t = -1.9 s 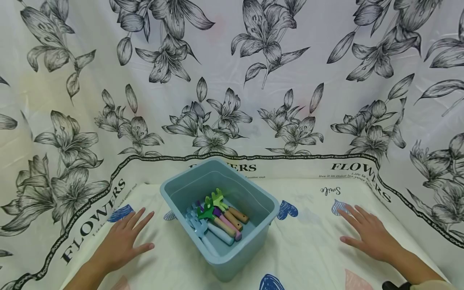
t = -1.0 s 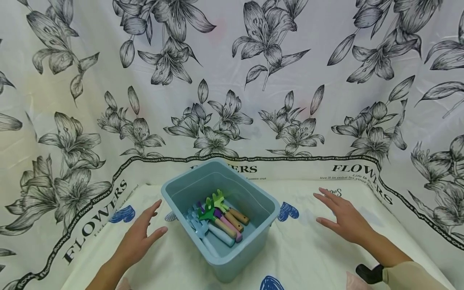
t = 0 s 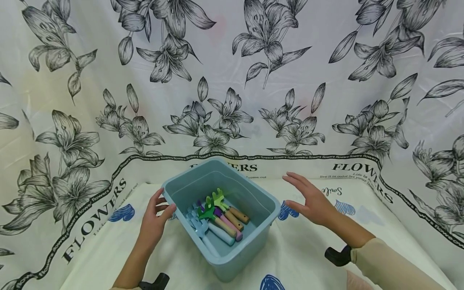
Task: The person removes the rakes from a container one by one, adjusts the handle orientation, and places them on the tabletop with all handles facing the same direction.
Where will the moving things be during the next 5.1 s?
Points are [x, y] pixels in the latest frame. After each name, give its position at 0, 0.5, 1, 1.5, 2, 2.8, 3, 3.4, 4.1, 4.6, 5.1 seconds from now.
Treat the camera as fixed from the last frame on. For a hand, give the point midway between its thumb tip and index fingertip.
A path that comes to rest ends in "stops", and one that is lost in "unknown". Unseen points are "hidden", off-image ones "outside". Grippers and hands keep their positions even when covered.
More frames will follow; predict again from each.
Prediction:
dark green rake with pale wooden handle: [218, 220] [218, 220] [218, 220] [218, 220] [218, 220] [218, 220] [218, 220] [216, 221] [217, 207] [222, 192] [235, 192]
right hand: [280, 191] [260, 183] [236, 181] [217, 182] [198, 193] [201, 214] [202, 218] [204, 230] [206, 202] [217, 188] [238, 188]

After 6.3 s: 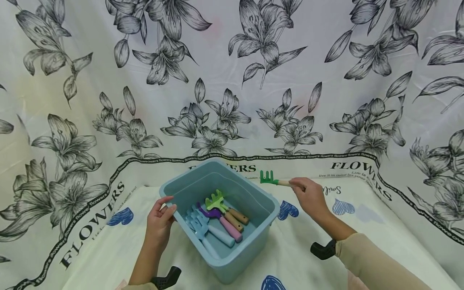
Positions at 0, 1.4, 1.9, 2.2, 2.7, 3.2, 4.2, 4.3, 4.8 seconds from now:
dark green rake with pale wooden handle: [279, 182] [283, 197] [282, 196] [281, 196] [278, 196] stops
right hand: [287, 184] [283, 209] [280, 210] [279, 209] [276, 208] [275, 207] [284, 190] [285, 186] [275, 167]

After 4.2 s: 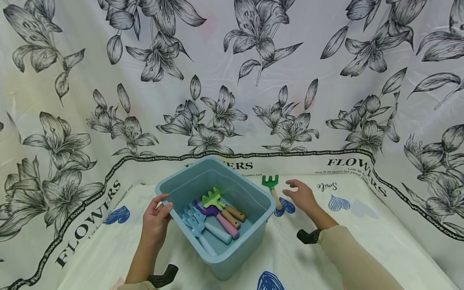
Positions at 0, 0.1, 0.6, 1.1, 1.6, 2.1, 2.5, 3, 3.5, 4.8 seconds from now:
light green rake with brown wooden handle: [223, 210] [223, 210] [223, 210] [223, 210] [223, 210] [223, 210] [223, 210] [223, 210] [222, 211] [216, 200]
right hand: [281, 187] [281, 183] [271, 164] [248, 154] [220, 157] [199, 181] [199, 192] [206, 210] [207, 219] [210, 199]

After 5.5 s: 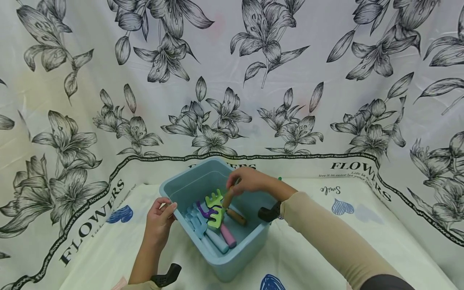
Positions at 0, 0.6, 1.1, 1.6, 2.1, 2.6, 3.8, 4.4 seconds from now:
light green rake with brown wooden handle: [225, 205] [228, 182] [246, 168] [270, 169] [287, 187] [299, 197] [296, 190] [296, 191]
right hand: [225, 191] [244, 175] [266, 170] [287, 176] [297, 194] [306, 204] [302, 204] [300, 205]

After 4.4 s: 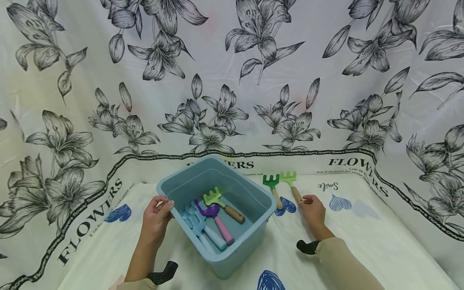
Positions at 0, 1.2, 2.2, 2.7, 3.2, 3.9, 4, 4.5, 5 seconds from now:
right hand: [298, 202] [300, 189] [264, 162] [230, 160] [204, 177] [204, 193] [205, 196] [208, 209] [212, 219]

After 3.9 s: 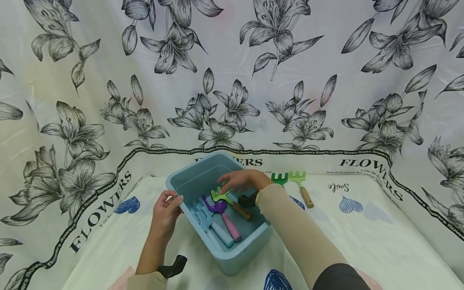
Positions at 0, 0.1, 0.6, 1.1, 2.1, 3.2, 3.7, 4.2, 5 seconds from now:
light green rake with brown wooden handle: [232, 204] [232, 204] [232, 204] [231, 204] [227, 200] [224, 195] [234, 181] [253, 173] [303, 183]
right hand: [213, 190] [214, 193] [217, 206] [221, 216] [219, 208] [224, 183] [245, 176] [273, 173] [318, 189]

